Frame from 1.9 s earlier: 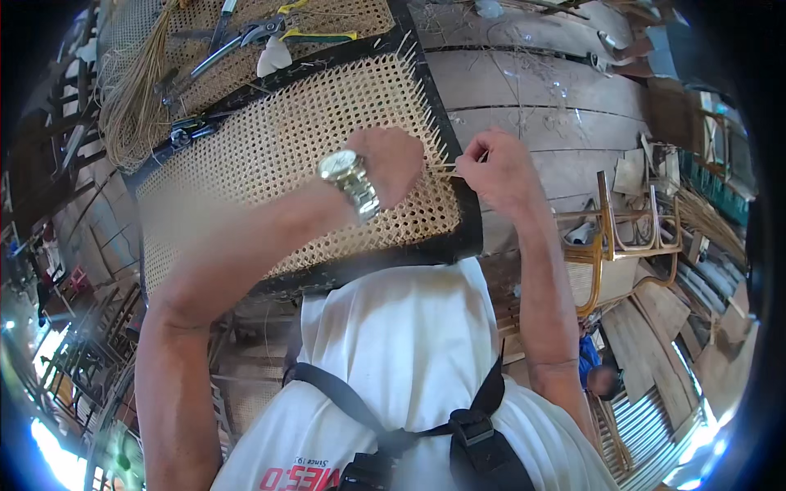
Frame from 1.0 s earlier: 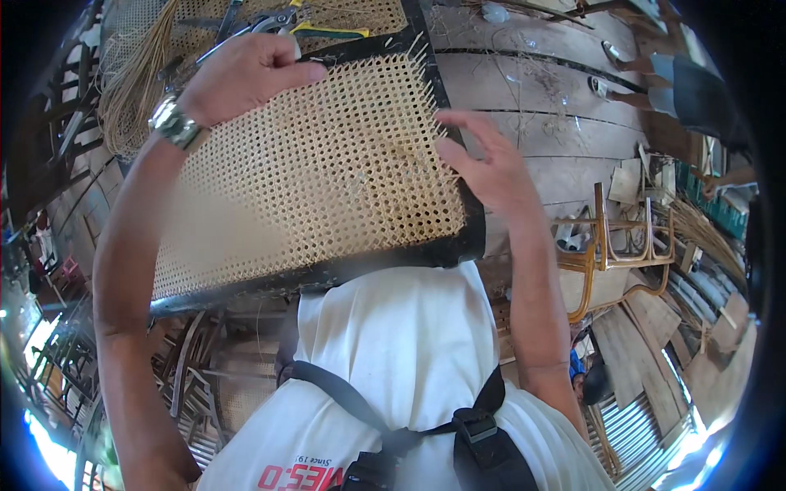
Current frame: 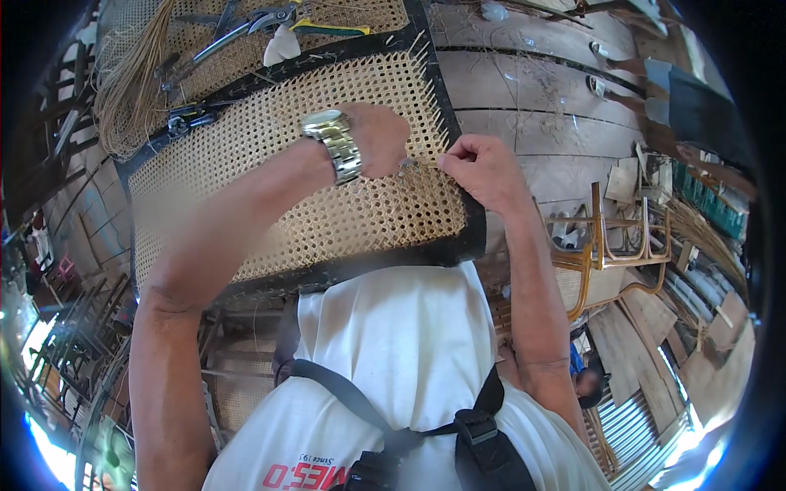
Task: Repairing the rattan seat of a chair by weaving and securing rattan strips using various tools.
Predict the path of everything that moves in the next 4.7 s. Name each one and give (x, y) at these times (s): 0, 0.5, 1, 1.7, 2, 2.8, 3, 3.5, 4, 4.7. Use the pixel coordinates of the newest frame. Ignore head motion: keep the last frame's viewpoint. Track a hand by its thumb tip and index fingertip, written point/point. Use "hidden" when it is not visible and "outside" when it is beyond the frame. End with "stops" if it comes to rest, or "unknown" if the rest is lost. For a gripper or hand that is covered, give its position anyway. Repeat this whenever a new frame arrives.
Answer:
small steel knife blade: (407, 163) hidden hidden (392, 135) (399, 127) (384, 120) (386, 118) (385, 113) stops
thin rattan strip: (430, 161) (436, 160) (437, 156) (468, 170) (470, 183) (438, 167) (436, 171) (454, 176) (425, 158) (425, 161)
left hand: (395, 154)/(378, 148) (400, 167)/(393, 166) (419, 160)/(378, 158) (394, 153)/(366, 145) (408, 154)/(370, 151) (400, 147)/(367, 144) (400, 146)/(367, 141) (400, 144)/(369, 141) (400, 138)/(371, 136) (401, 140)/(376, 136)
right hand: (449, 161)/(453, 163) (452, 157)/(459, 160) (438, 161)/(437, 158) (484, 166)/(487, 199) (499, 182)/(512, 210) (447, 187)/(444, 163) (441, 181)/(444, 174) (465, 189)/(462, 175) (447, 179)/(441, 174) (457, 176)/(444, 175)

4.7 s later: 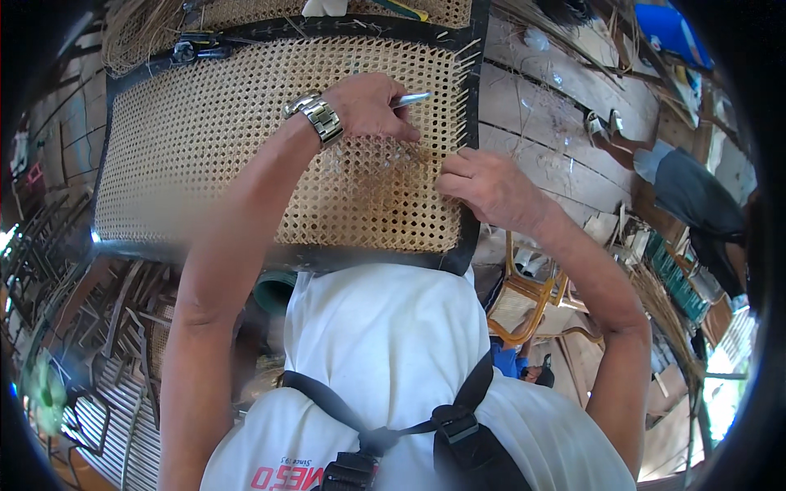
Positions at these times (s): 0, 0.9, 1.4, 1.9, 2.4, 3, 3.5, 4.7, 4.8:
small steel knife blade: (410, 99) (406, 95) (408, 99) (419, 96) (283, 13) (289, 20) outside hidden hidden
thin rattan strip: (435, 168) (443, 179) (472, 206) (485, 212) (473, 206) (392, 130) (391, 99) (439, 152) (440, 152)
left hand: (415, 138)/(391, 126) (415, 137)/(391, 122) (417, 143)/(389, 125) (408, 120)/(388, 111) (299, 41)/(273, 34) (295, 30)/(277, 23) (295, 11)/(275, 4) (396, 141)/(387, 134) (390, 143)/(386, 132)
right hand: (460, 193)/(450, 189) (449, 191)/(449, 180) (486, 209)/(488, 214) (510, 236)/(509, 248) (504, 222)/(518, 215) (408, 144)/(413, 146) (397, 116)/(403, 122) (463, 165)/(461, 162) (462, 164)/(460, 160)

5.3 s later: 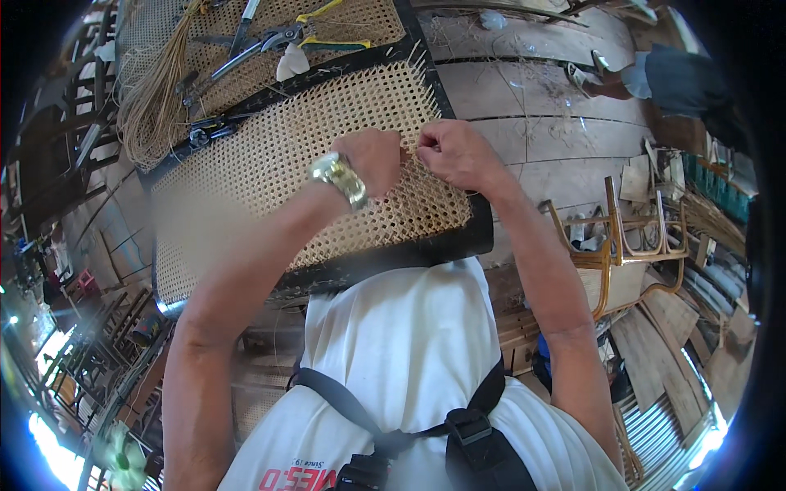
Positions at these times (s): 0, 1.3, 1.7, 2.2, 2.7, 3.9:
thin rattan strip: (414, 149) (414, 149) (406, 146) (400, 143) (407, 146) (440, 157)
left hand: (397, 157)/(384, 156) (396, 154)/(371, 153) (392, 142)/(360, 150) (378, 130)/(354, 134) (390, 146)/(368, 145) (296, 87)/(272, 89)
right hand: (422, 149)/(429, 148) (424, 142)/(435, 141) (413, 151)/(419, 147) (401, 140)/(413, 141) (411, 142)/(425, 142) (432, 156)/(442, 144)

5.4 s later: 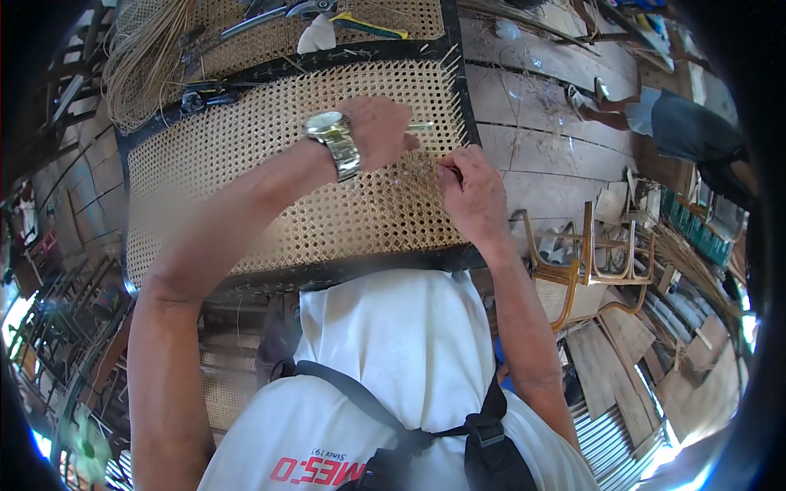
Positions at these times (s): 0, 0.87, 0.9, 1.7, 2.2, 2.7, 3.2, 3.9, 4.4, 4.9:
small steel knife blade: (419, 126) (441, 182) (455, 209) (473, 206) (465, 168) (439, 180) (442, 170) (451, 173) (477, 162) (432, 112)
thin rattan strip: (437, 162) (480, 188) (482, 189) (538, 228) (484, 182) (457, 161) (451, 156) (466, 167) (485, 179) (472, 192)
left hand: (410, 140)/(390, 133) (423, 194)/(413, 134) (452, 240)/(452, 166) (466, 253)/(463, 175) (468, 186)/(449, 170) (435, 191)/(420, 182) (434, 180)/(426, 169) (463, 189)/(447, 170) (478, 180)/(464, 166) (432, 133)/(406, 136)
right hand: (443, 169)/(445, 170) (499, 196)/(509, 214) (502, 195)/(511, 218) (574, 294)/(580, 297) (507, 197)/(507, 186) (478, 172)/(470, 156) (463, 167)/(473, 162) (470, 170)/(476, 176) (482, 173)/(480, 182) (483, 204)/(489, 216)

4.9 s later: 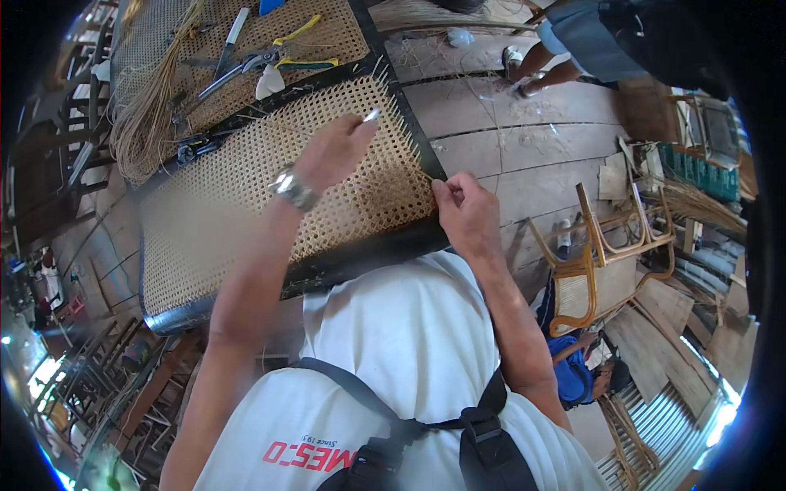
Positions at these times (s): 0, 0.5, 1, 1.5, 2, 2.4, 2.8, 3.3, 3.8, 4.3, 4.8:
small steel knife blade: (371, 117) (394, 109) (426, 140) (415, 128) (418, 123) (422, 133) (441, 146) (446, 160) (430, 154) (440, 162) (419, 162)
thin rattan strip: (426, 176) (432, 183) (438, 173) (433, 184) (437, 183) (440, 184) (445, 189) (465, 169) (445, 177) (424, 172) (419, 172)
left hand: (374, 133)/(358, 144) (396, 99)/(399, 89) (428, 163)/(422, 158) (421, 147)/(410, 146) (437, 153)/(441, 137) (439, 170)/(439, 163) (444, 172)/(444, 167) (445, 176)/(445, 172) (429, 158)/(435, 151) (418, 171)/(426, 164) (419, 166)/(422, 160)
right hand: (438, 182)/(451, 194) (446, 190)/(455, 205) (457, 174)/(463, 181) (446, 188)/(453, 201) (448, 192)/(452, 198) (449, 193)/(454, 198) (455, 200)/(460, 204) (400, 225)/(408, 225) (452, 183)/(459, 170) (444, 176)/(446, 174) (440, 185)/(437, 172)

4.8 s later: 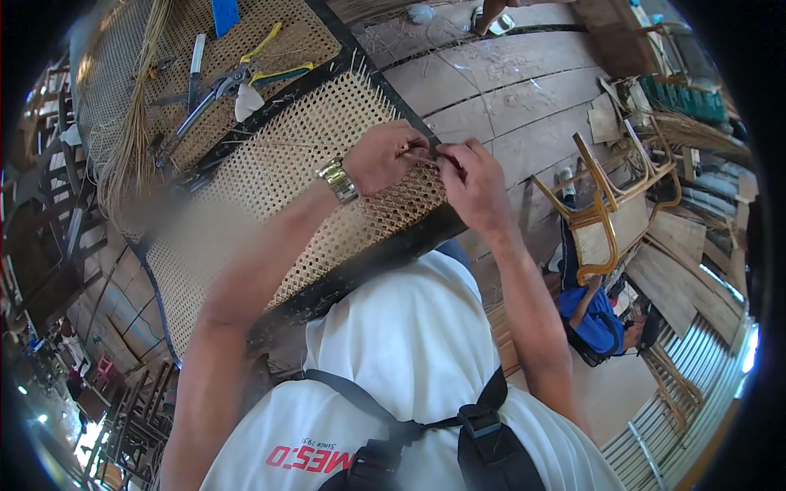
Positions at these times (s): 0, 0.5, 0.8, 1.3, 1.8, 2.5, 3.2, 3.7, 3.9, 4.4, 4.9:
small steel knife blade: (418, 149) (430, 155) (438, 159) (435, 159) (446, 149) (437, 136) (430, 148) (410, 112) (397, 133) (295, 242) (305, 229)
thin rattan strip: (421, 158) (424, 163) (424, 164) (422, 164) (423, 162) (425, 165) (423, 155) (460, 198) (478, 220) (256, 127) (165, 188)
left hand: (419, 152)/(421, 145) (415, 156)/(417, 150) (419, 161)/(423, 153) (416, 162)/(413, 153) (425, 160)/(412, 151) (426, 159)/(413, 157) (417, 147)/(413, 142) (434, 129)/(463, 138) (413, 148)/(436, 137) (301, 253)/(291, 254) (306, 248)/(295, 246)
right hand: (445, 167)/(439, 155) (440, 196)/(437, 165) (436, 196)/(429, 165) (435, 200)/(433, 167) (434, 195)/(430, 163) (435, 193)/(435, 165) (435, 158)/(448, 137) (453, 154)/(441, 138) (468, 184)/(462, 180) (255, 95)/(264, 91) (205, 186)/(203, 167)

